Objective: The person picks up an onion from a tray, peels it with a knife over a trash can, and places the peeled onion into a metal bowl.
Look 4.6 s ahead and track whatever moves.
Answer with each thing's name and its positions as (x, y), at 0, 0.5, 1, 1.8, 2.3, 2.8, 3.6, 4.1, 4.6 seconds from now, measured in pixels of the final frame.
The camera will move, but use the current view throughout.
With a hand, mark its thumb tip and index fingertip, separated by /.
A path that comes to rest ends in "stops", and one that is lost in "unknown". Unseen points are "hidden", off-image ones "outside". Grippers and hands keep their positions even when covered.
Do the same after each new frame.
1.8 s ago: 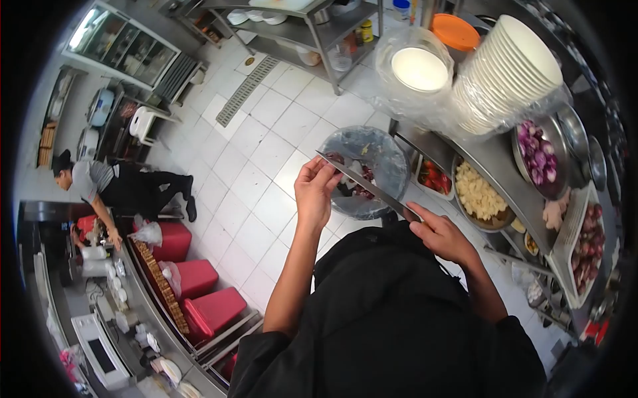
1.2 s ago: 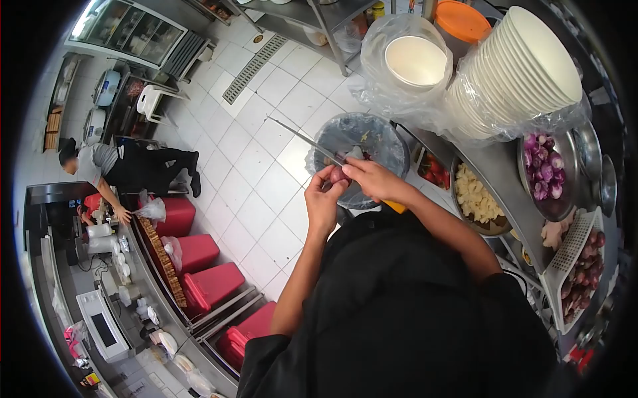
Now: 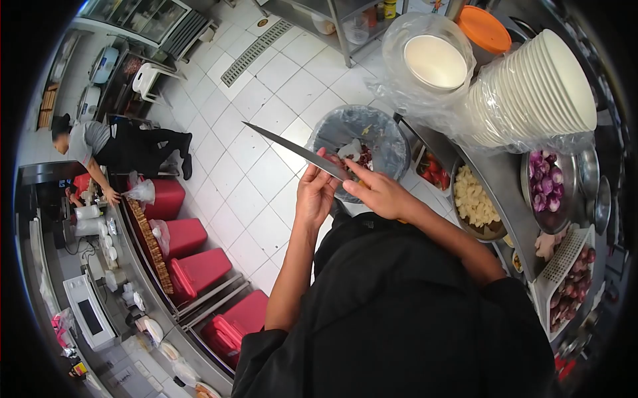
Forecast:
long knife with yellow-orange handle: (321, 163) (323, 165) (314, 169) (315, 169) (330, 164) (326, 162) (333, 149) (308, 163) (330, 154)
small red onion: (330, 165) (335, 166) (329, 165) (326, 179) (330, 171) (319, 180) (314, 173) (331, 161) (334, 172)
left hand: (325, 164)/(326, 148) (334, 170)/(332, 152) (332, 176)/(329, 153) (319, 183)/(321, 158) (337, 172)/(333, 156) (316, 182)/(312, 167) (302, 173)/(314, 155) (325, 169)/(332, 151) (338, 177)/(336, 156)
right hand: (348, 181)/(350, 155) (350, 186)/(356, 158) (344, 188)/(350, 153) (340, 186)/(336, 165) (348, 169)/(341, 175) (342, 158)/(355, 180) (344, 154)/(346, 144) (342, 188)/(348, 151) (353, 168)/(343, 154)

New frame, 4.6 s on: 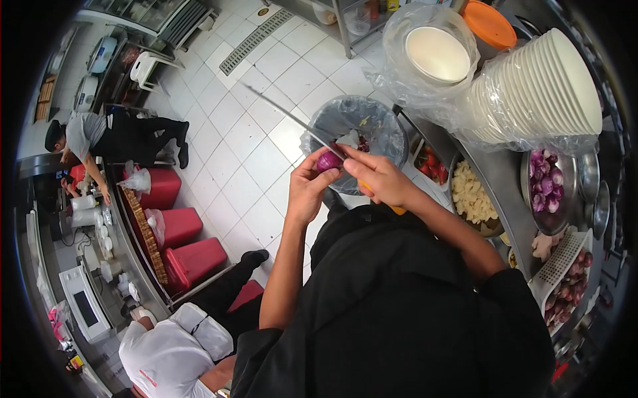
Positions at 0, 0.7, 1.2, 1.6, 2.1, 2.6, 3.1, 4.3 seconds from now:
long knife with yellow-orange handle: (325, 144) (334, 139) (299, 153) (305, 148) (330, 143) (330, 145) (291, 157) (319, 142)
small red onion: (329, 162) (310, 163) (312, 157) (313, 159) (314, 164) (301, 167) stops
left hand: (333, 168)/(332, 146) (307, 165)/(308, 151) (310, 158)/(311, 151) (314, 160)/(313, 151) (310, 167)/(312, 150) (294, 171)/(299, 158) (303, 166)/(302, 152) (296, 166)/(300, 153)
right hand: (349, 159)/(339, 145) (338, 134)/(343, 153) (322, 167)/(329, 139) (327, 166)/(328, 139) (338, 144)/(329, 150) (331, 141)/(337, 141) (317, 171)/(317, 146) (329, 146)/(332, 136)

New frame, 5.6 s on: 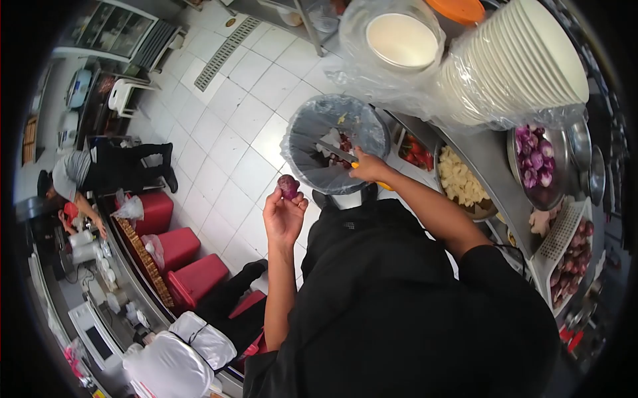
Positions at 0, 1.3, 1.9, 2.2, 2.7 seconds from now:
long knife with yellow-orange handle: (350, 158) (417, 228) (456, 287) (461, 302) (450, 302)
small red onion: (288, 186) (372, 170) (535, 157) (561, 181) hidden
left hand: (276, 187)/(289, 178) (383, 191)/(390, 154) (539, 171)/(542, 164) (564, 193)/(563, 183) (560, 285)/(569, 282)
right hand: (350, 172)/(359, 144) (405, 242)/(427, 234) (446, 297)/(456, 294) (451, 305)/(459, 310) (446, 301)/(445, 308)

